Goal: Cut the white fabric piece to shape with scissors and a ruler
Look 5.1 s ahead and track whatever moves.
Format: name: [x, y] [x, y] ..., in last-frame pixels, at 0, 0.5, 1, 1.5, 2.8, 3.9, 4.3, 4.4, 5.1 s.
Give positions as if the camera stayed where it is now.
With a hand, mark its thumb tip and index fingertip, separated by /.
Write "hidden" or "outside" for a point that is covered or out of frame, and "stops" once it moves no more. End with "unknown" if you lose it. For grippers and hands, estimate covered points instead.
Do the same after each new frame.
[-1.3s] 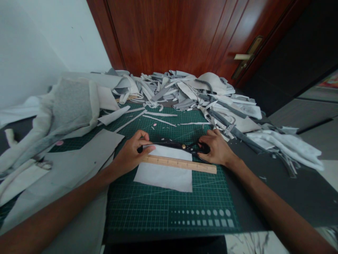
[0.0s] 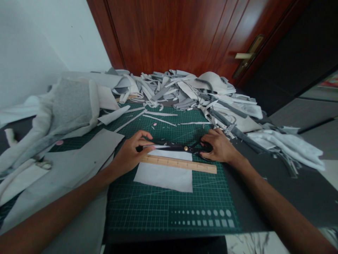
left hand: [155, 146]/[151, 140] [155, 146]/[152, 142] [155, 146]/[151, 141] [155, 145]/[151, 140] [154, 146]/[151, 140] [151, 147]/[150, 148] [156, 150]/[153, 154] [156, 150]/[154, 154] [156, 149]/[157, 153]

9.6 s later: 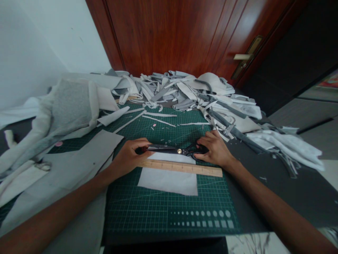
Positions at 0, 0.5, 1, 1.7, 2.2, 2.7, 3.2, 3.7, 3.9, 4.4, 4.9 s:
left hand: [153, 151]/[153, 154] [152, 151]/[154, 154] [155, 150]/[154, 154] [156, 150]/[155, 154] [156, 150]/[156, 152] [156, 149]/[156, 152] [155, 148]/[154, 151] [153, 146]/[155, 148] stops
right hand: [192, 153]/[199, 149] [192, 153]/[200, 150] [192, 153]/[200, 151] [192, 153]/[201, 151] [192, 153]/[201, 152] [195, 150]/[203, 152] [199, 152]/[204, 150] [197, 152]/[202, 149] [196, 152]/[201, 148] [193, 152]/[200, 148] [193, 153]/[200, 149]

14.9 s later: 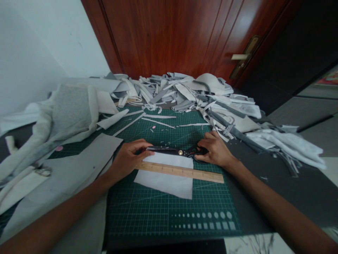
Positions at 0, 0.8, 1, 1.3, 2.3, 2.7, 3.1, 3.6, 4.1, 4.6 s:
black scissors with gold pivot: [181, 152] [181, 153] [181, 153] [180, 152] [181, 152] [180, 153] [179, 153] [178, 154] [179, 151] [190, 135]
white rectangular fabric piece: [165, 177] [165, 177] [165, 177] [165, 177] [165, 177] [165, 178] [165, 178] [165, 178] [165, 177] [163, 168]
wooden ruler: [181, 172] [181, 172] [181, 172] [181, 172] [181, 172] [181, 172] [181, 172] [181, 172] [181, 172] [177, 163]
left hand: [153, 151]/[154, 152] [153, 151]/[154, 151] [153, 150]/[154, 151] [154, 150]/[154, 151] [154, 150]/[153, 153] [153, 151]/[155, 151] [154, 151]/[155, 151] [154, 152]/[155, 151] [154, 150]/[155, 152] [148, 144]/[147, 147]
right hand: [192, 155]/[201, 153] [191, 156]/[201, 153] [191, 155]/[201, 153] [192, 154]/[202, 154] [193, 155]/[202, 155] [195, 155]/[203, 156] [193, 156]/[201, 155] [191, 157]/[200, 156] [192, 153]/[202, 154] [200, 144]/[208, 147]

